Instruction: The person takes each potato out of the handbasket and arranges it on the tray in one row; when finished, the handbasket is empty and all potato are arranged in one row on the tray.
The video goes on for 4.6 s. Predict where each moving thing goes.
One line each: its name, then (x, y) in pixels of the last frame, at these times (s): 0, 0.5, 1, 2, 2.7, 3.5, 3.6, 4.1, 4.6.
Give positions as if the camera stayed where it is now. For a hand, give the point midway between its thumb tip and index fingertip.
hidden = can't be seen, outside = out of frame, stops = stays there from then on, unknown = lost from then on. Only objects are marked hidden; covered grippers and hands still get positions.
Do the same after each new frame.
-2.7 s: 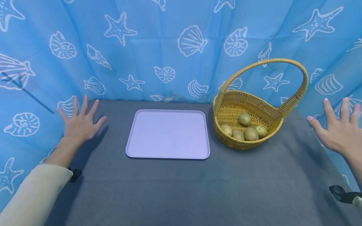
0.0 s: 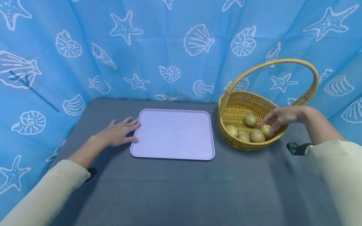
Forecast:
small yellow potato: (267, 131) (263, 125) (226, 126) (150, 144) (137, 149) stops
right hand: (267, 128) (265, 121) (231, 124) (152, 142) (141, 148) (174, 145) (188, 141) (251, 127) (264, 129)

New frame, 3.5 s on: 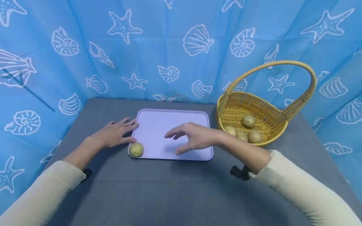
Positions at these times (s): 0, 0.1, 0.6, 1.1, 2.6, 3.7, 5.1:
large brown potato: (255, 136) (255, 136) (255, 136) (255, 136) (255, 123) (188, 136) (151, 149)
right hand: (173, 145) (187, 142) (249, 127) (262, 130) (259, 119) (191, 134) (151, 147)

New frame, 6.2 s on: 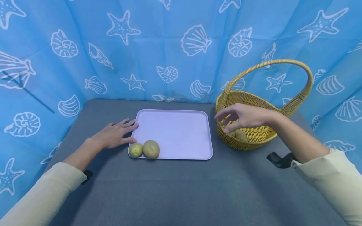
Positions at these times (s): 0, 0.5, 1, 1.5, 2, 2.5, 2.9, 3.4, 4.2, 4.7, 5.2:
small round greenish potato: (246, 120) (246, 120) (246, 120) (246, 119) (243, 115) (243, 116) (222, 123) (185, 141) (164, 150) stops
right hand: (223, 125) (249, 113) (250, 115) (247, 118) (245, 113) (244, 115) (224, 123) (186, 142) (166, 149) (188, 143) (230, 124)

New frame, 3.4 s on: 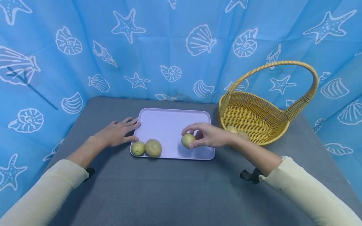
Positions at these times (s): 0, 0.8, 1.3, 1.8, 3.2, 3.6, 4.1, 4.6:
small round greenish potato: (188, 141) (167, 149) stops
oblong brown potato: (243, 135) (243, 135) (243, 135) (243, 135) (242, 135) (244, 134) (244, 125) (217, 131)
right hand: (189, 142) (169, 149) (191, 143) (234, 125) (246, 136) (246, 135) (244, 124) (218, 133)

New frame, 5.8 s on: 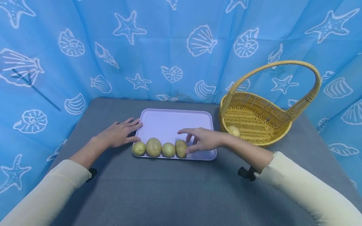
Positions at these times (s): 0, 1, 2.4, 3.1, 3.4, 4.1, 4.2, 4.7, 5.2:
pale yellow potato: (234, 131) (234, 131) (236, 128) (217, 135) (204, 145) (195, 150) (196, 150) (200, 150) (195, 150)
right hand: (185, 143) (240, 120) (236, 127) (219, 135) (205, 145) (197, 146) stops

